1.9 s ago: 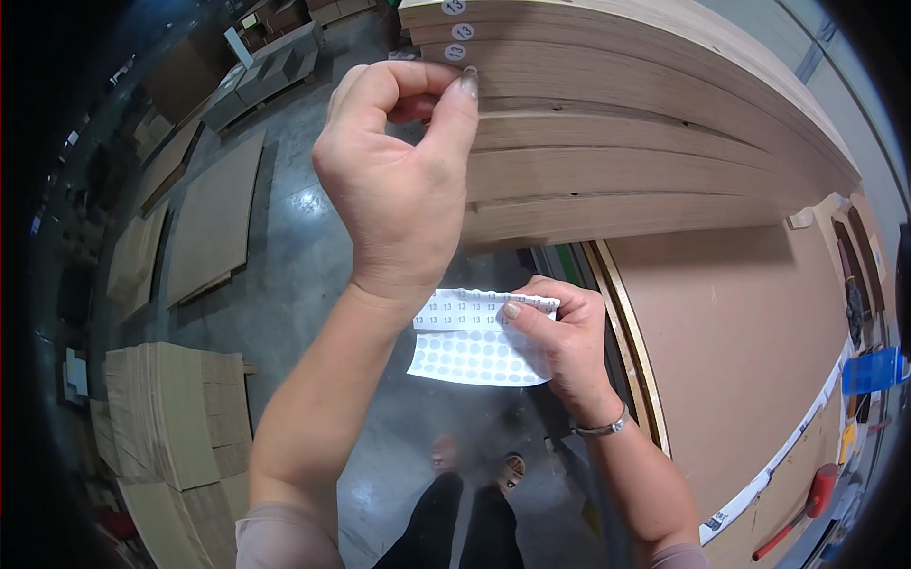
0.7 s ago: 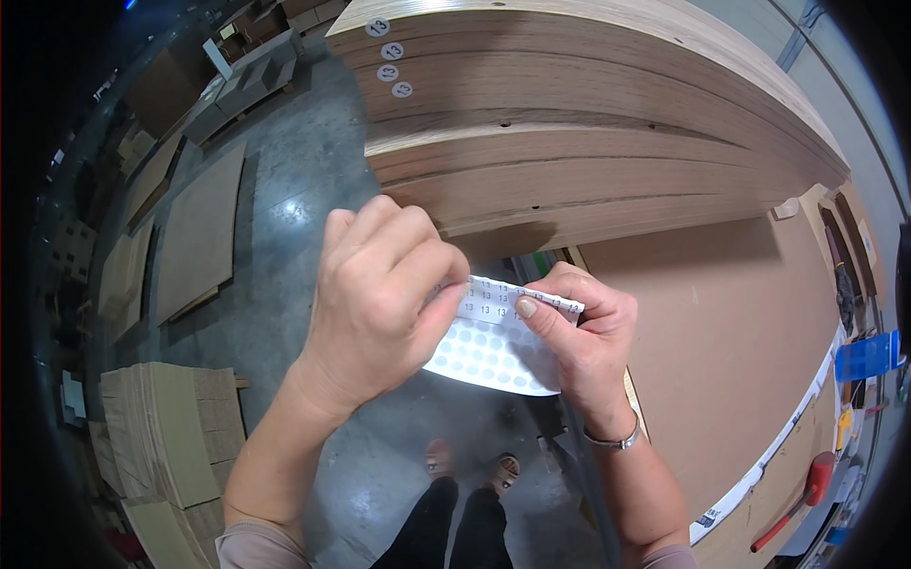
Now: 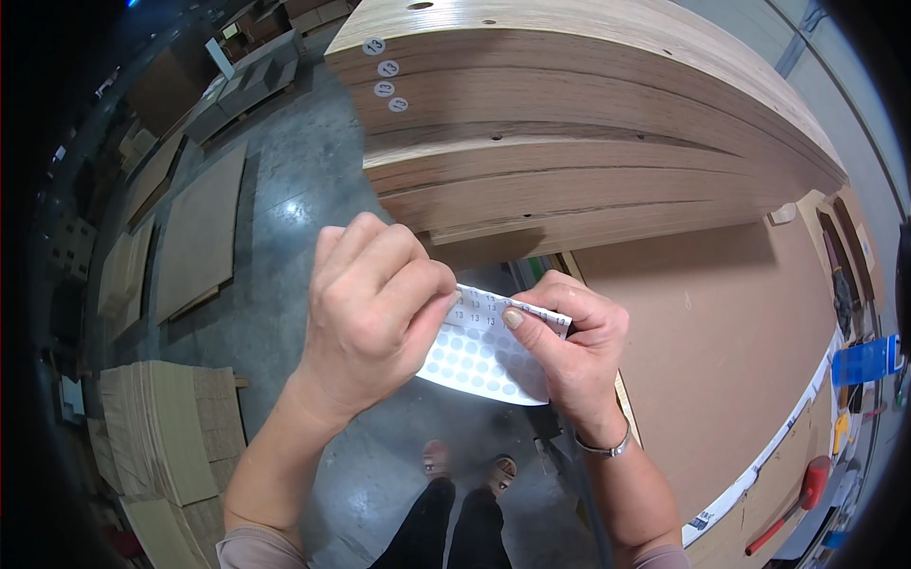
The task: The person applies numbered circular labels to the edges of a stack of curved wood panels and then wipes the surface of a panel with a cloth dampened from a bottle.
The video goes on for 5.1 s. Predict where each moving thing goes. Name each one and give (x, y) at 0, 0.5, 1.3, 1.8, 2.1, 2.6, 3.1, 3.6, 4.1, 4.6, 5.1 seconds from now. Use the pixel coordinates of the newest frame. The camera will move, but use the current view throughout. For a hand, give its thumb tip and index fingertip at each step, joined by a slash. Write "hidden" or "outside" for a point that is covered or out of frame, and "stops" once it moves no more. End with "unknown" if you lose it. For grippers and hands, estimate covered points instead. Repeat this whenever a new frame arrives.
white sheet of number 13 stickers: (487, 346) (484, 351) (478, 334) (498, 329) (499, 327) (490, 332) (487, 331) (483, 335) (496, 340) (499, 345) (506, 318)
round number 13 sticker: hidden hidden (400, 118) (410, 123) (408, 121) (424, 147) stops
left hand: (436, 296)/(438, 288) (428, 302)/(426, 296) (386, 134)/(381, 143) (392, 133)/(384, 142) (391, 132)/(374, 122) (403, 171)/(366, 147) (408, 201)/(359, 137) (374, 183)/(356, 140) (392, 292)/(394, 277) (402, 298)/(397, 291) (409, 252)/(407, 251)
right hand: (508, 317)/(510, 305) (501, 322)/(504, 309) (519, 304)/(517, 297) (541, 298)/(537, 291) (546, 294)/(540, 291) (534, 300)/(529, 293) (529, 300)/(527, 293) (524, 303)/(522, 296) (531, 309)/(534, 299) (530, 312)/(532, 303) (549, 285)/(547, 288)

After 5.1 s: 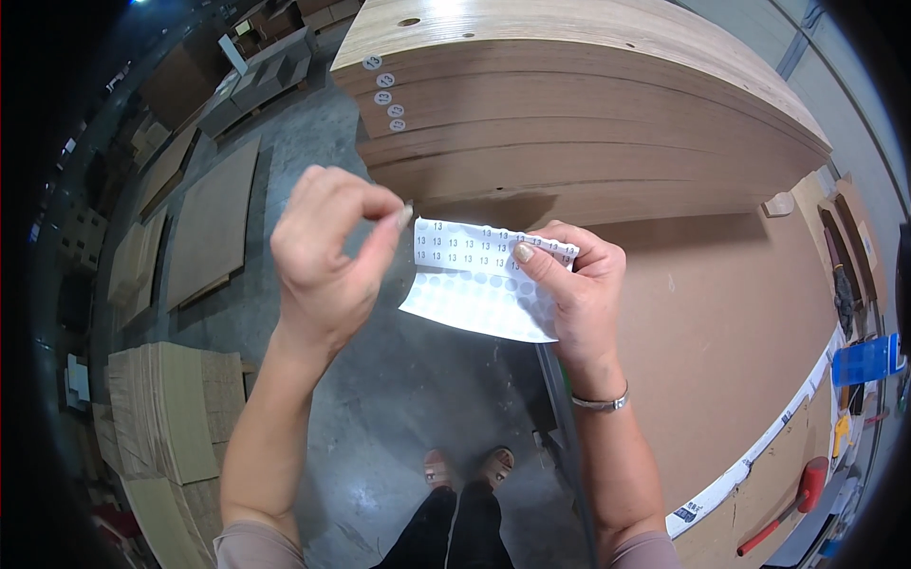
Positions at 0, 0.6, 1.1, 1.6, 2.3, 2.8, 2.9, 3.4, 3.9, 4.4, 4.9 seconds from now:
white sheet of number 13 stickers: (478, 279) (482, 279) (487, 287) (491, 294) (474, 287) (474, 287) (476, 286) (474, 295) (470, 293) (476, 283) (470, 289)
round number 13 sticker: (408, 208) (398, 143) stops
left hand: (392, 216)/(388, 213) (390, 154)/(380, 163) (442, 239)/(442, 220) (449, 254)/(449, 249) (394, 168)/(384, 172) (400, 158)/(381, 168) (394, 158)/(370, 166) (404, 247)/(405, 230) (409, 256)/(402, 252) (401, 186)/(394, 188) (394, 181)/(380, 189)
right hand: (517, 250)/(516, 253) (520, 247)/(520, 250) (515, 253)/(514, 252) (503, 261)/(504, 256) (504, 256)/(503, 256) (504, 258)/(503, 256) (506, 256)/(505, 255) (504, 264)/(504, 261) (499, 263)/(500, 259) (508, 253)/(505, 252) (497, 258)/(497, 259)

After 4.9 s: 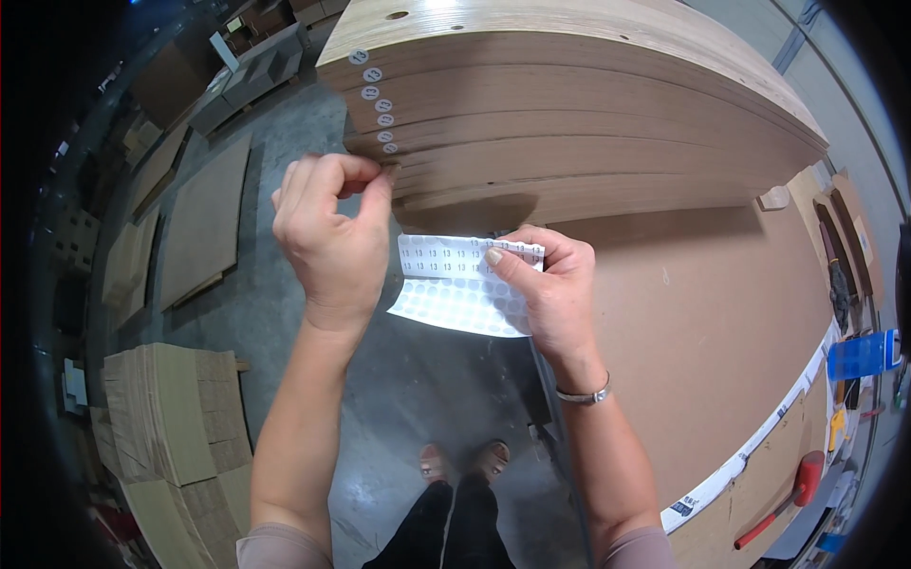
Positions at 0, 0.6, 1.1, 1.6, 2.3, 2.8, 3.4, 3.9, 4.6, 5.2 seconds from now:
white sheet of number 13 stickers: (461, 284) (434, 340) (402, 408) (441, 371) (478, 378) (480, 363) (459, 355) (455, 367) stops
round number 13 sticker: hidden hidden hidden hidden hidden hidden (400, 184) (367, 175) (402, 175) (399, 172)
left hand: (382, 176)/(367, 184) (388, 178)/(379, 183) (347, 154)/(330, 153) (386, 320)/(376, 334) (451, 351)/(452, 341) (451, 334)/(453, 332) (394, 192)/(388, 194) (376, 176)/(361, 183) (395, 185)/(388, 188) (398, 208)/(376, 216)
right hand: (488, 253)/(487, 253) (453, 313)/(453, 311) (416, 379)/(415, 371) (465, 348)/(465, 334) (479, 353)/(472, 347) (482, 335)/(476, 336) (487, 322)/(479, 330) (478, 333)/(473, 344) stops

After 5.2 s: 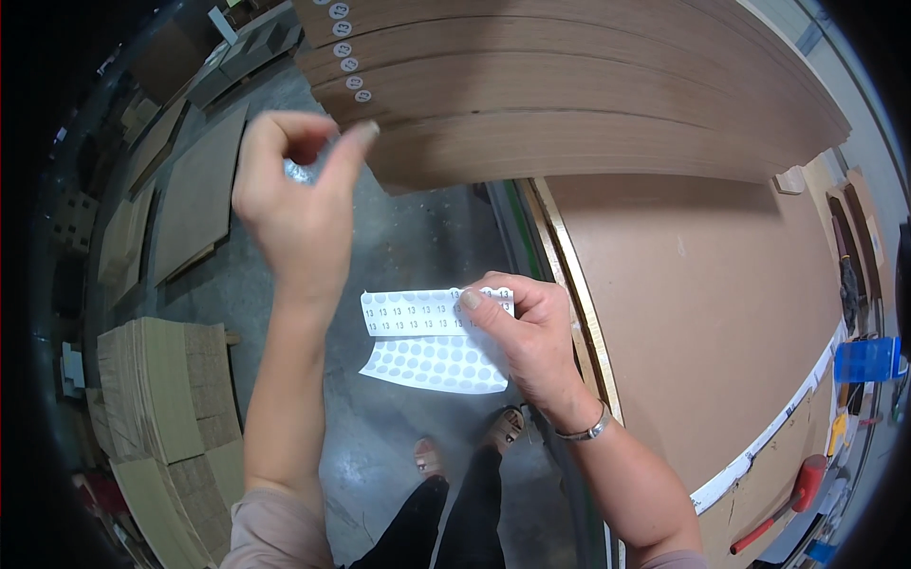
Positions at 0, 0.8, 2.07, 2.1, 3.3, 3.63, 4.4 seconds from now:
white sheet of number 13 stickers: (433, 340) (449, 327) (466, 337) (467, 337) (438, 325) (437, 326) (449, 330)
round number 13 sticker: hidden (437, 247) (369, 108) stops
left hand: (365, 142)/(338, 151) (424, 261)/(419, 261) (454, 293)/(449, 284) (455, 293)/(450, 285) (377, 125)/(363, 130) (378, 131)/(366, 133) (433, 239)/(418, 222)
right hand: (461, 301)/(455, 313) (482, 280)/(467, 296) (491, 274)/(465, 297) (491, 274)/(465, 298) (494, 266)/(471, 303) (490, 269)/(464, 296) (494, 263)/(465, 295)

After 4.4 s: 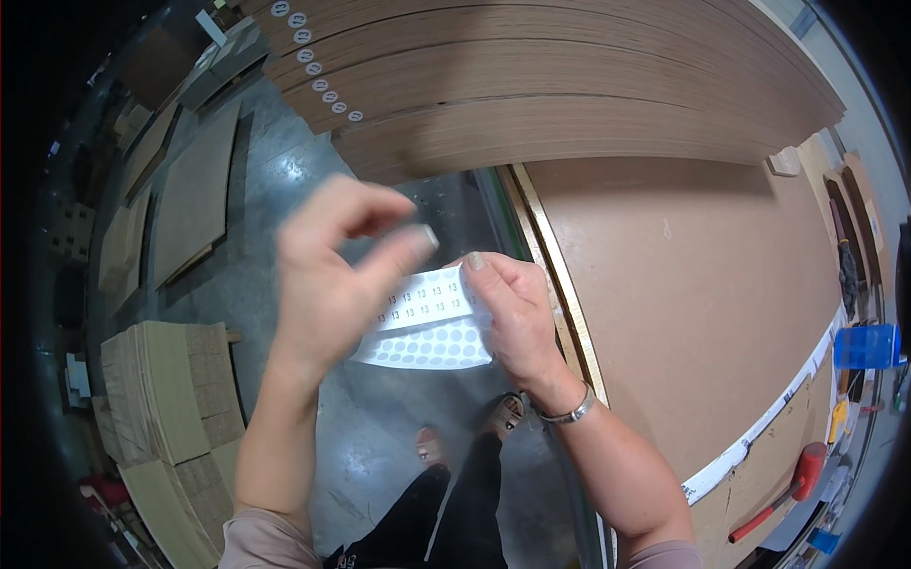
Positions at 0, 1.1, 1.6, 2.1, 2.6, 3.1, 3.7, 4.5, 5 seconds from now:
white sheet of number 13 stickers: (430, 320) (418, 311) (416, 317) (435, 316) (434, 317) (439, 307) (435, 297) (448, 291) (432, 316)
round number 13 sticker: hidden (377, 188) (363, 132) stops
round number 13 sticker: hidden hidden hidden hidden hidden (435, 262) (370, 134) stops
left hand: (408, 231)/(393, 215) (379, 203)/(370, 208) (363, 139)/(350, 147) (425, 238)/(404, 224) (432, 279)/(426, 269) (426, 265)/(415, 264) (373, 138)/(364, 138) (409, 211)/(392, 192) (410, 294)/(401, 281)
right hand: (472, 252)/(445, 284) (470, 257)/(452, 294) (466, 259)/(445, 297) (476, 254)/(449, 293) (438, 301)/(433, 298) (450, 284)/(452, 292) (456, 280)/(450, 281) (468, 280)/(463, 269) (454, 299)/(458, 287)

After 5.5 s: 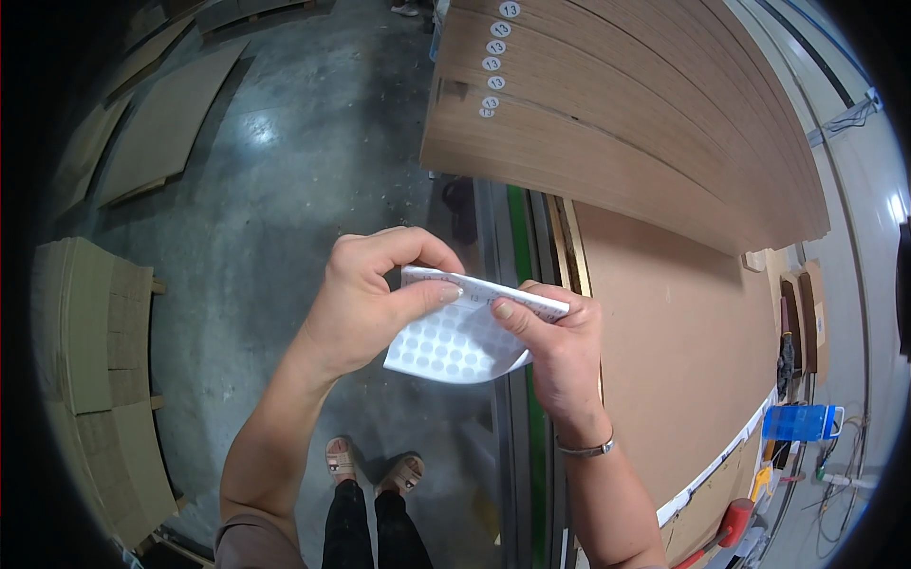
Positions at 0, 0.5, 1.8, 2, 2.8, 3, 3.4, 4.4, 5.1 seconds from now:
white sheet of number 13 stickers: (458, 327) (466, 324) (483, 308) (487, 308) (503, 309) (500, 310) (489, 307) (490, 302) (488, 310)
left hand: (454, 293)/(453, 274) (458, 274)/(460, 258) (469, 130)/(463, 121) (476, 130)/(466, 121) (476, 122)/(470, 128) (477, 123)/(462, 132) (473, 124)/(445, 122) (464, 119)/(442, 124) (465, 250)/(471, 237)
right hand: (494, 303)/(496, 307) (514, 288)/(509, 285) (537, 279)/(532, 276) (539, 278)/(532, 275) (562, 274)/(554, 273) (559, 276)/(551, 276) (547, 278)/(541, 279) (548, 278)/(544, 278) (536, 283)/(533, 291)

